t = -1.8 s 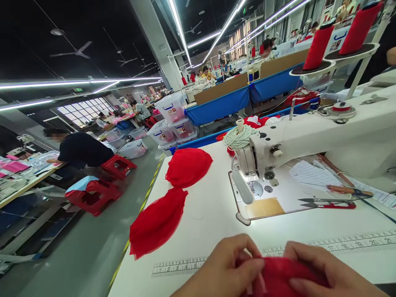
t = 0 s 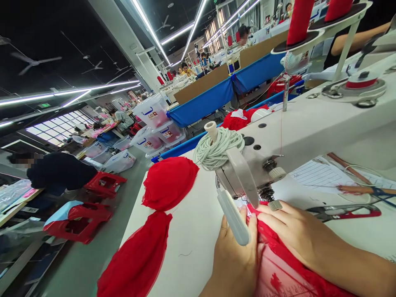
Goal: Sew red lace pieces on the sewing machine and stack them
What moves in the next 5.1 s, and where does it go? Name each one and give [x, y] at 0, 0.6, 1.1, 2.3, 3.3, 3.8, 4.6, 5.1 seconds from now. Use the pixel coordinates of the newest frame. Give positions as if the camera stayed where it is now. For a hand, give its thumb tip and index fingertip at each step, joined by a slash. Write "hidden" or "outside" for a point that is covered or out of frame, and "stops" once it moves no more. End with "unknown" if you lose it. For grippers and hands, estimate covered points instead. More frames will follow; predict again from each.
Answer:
red lace piece: [282, 266] [283, 267] [282, 268] [274, 256] [274, 257] stops
left hand: [259, 240]/[253, 214] [256, 238]/[252, 211] [258, 237]/[254, 210] [259, 240]/[254, 216] [265, 251]/[252, 214] [265, 250]/[254, 214] [266, 255]/[254, 213] [268, 254]/[253, 212]

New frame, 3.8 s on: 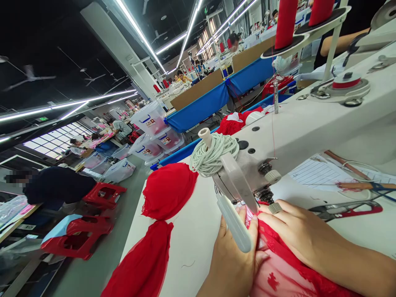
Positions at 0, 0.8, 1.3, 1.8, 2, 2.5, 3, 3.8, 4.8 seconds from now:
red lace piece: [282, 264] [283, 265] [282, 264] [284, 261] [285, 262] [287, 264] [289, 262] [291, 261] [293, 254]
left hand: [270, 256]/[255, 218] [271, 261]/[256, 217] [273, 259]/[254, 216] [279, 264]/[257, 219] [281, 273]/[255, 220] [281, 271]/[256, 218] [274, 263]/[254, 215] [272, 255]/[255, 216] [269, 252]/[256, 220]
right hand: [284, 223]/[267, 231] [283, 223]/[266, 231] [285, 221]/[262, 226] [281, 223]/[268, 234] [280, 224]/[269, 235] [282, 220]/[266, 230] [282, 215]/[269, 226] [284, 213]/[265, 217] [273, 205]/[267, 207]

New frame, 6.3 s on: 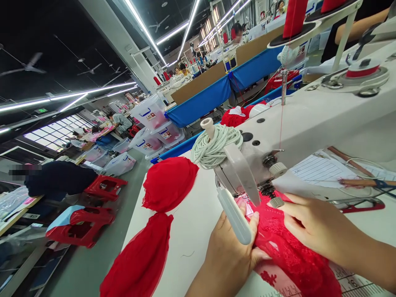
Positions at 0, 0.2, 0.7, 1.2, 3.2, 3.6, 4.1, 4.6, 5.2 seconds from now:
red lace piece: [288, 247] [288, 247] [286, 246] [287, 244] [302, 266] [281, 280] [284, 288] [279, 281] outside
left hand: [285, 266]/[260, 217] [278, 260]/[257, 214] [277, 257]/[255, 213] [273, 259]/[255, 210] [291, 279]/[267, 230] [279, 258]/[285, 277] [269, 246]/[280, 264] [250, 232]/[251, 231] [277, 255]/[277, 246]
right hand: [290, 211]/[283, 220] [290, 208]/[282, 216] [290, 205]/[287, 215] [288, 201]/[276, 200] [291, 217]/[287, 227] outside outside [302, 291]/outside [291, 256]/[274, 253]

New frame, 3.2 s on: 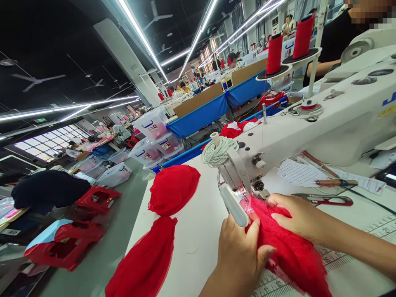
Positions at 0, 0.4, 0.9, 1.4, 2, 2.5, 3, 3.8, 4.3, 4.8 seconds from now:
red lace piece: [286, 243] [270, 252] [271, 256] [269, 254] [280, 270] [278, 268] [278, 266] [279, 268] [280, 267] [291, 285]
red-handled thread snips: [326, 200] [326, 200] [326, 200] [326, 200] [326, 200] [326, 200] [326, 204] [270, 226] [278, 218] [322, 279]
left hand: [276, 248]/[260, 221] [267, 233]/[273, 252] [260, 225]/[268, 239] [246, 218]/[247, 219] [265, 230]/[266, 228] [268, 232]/[270, 241] [258, 224]/[259, 235] [259, 224]/[263, 226] [262, 225]/[266, 222] [280, 241]/[277, 254]
right hand: [278, 208]/[275, 216] [284, 263]/[282, 286] [281, 271]/[284, 281] [286, 259]/[284, 272] [275, 229]/[263, 230] [271, 224]/[267, 234] [323, 211]/[320, 198] [286, 231]/[270, 218] [286, 224]/[274, 216] [301, 270]/[305, 289]

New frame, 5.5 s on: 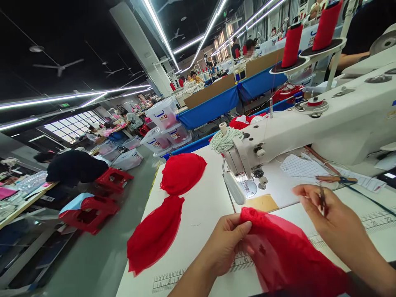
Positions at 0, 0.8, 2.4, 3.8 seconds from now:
red lace piece: [286, 254] [276, 252] [284, 255] [242, 256]
red-handled thread snips: [322, 200] [296, 228] [274, 213] [253, 247]
left hand: [256, 221]/[263, 223] [259, 220]/[261, 215] [265, 220]/[270, 223] [224, 250]/[233, 234]
right hand: [297, 196]/[307, 207] [275, 223]/[278, 224] [281, 216]/[270, 212] [237, 248]/[250, 255]

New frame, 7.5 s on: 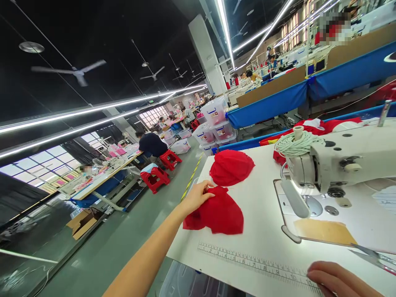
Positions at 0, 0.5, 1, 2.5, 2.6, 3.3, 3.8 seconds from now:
red lace piece: [222, 211] [214, 197] [246, 220] [330, 270] [327, 268] [295, 229] [282, 231]
left hand: [218, 193]/[215, 192] [201, 175]/[201, 178] [237, 202]/[236, 195] [321, 230]/[312, 240] [317, 227]/[308, 236] [273, 212]/[272, 206] [261, 218]/[263, 207]

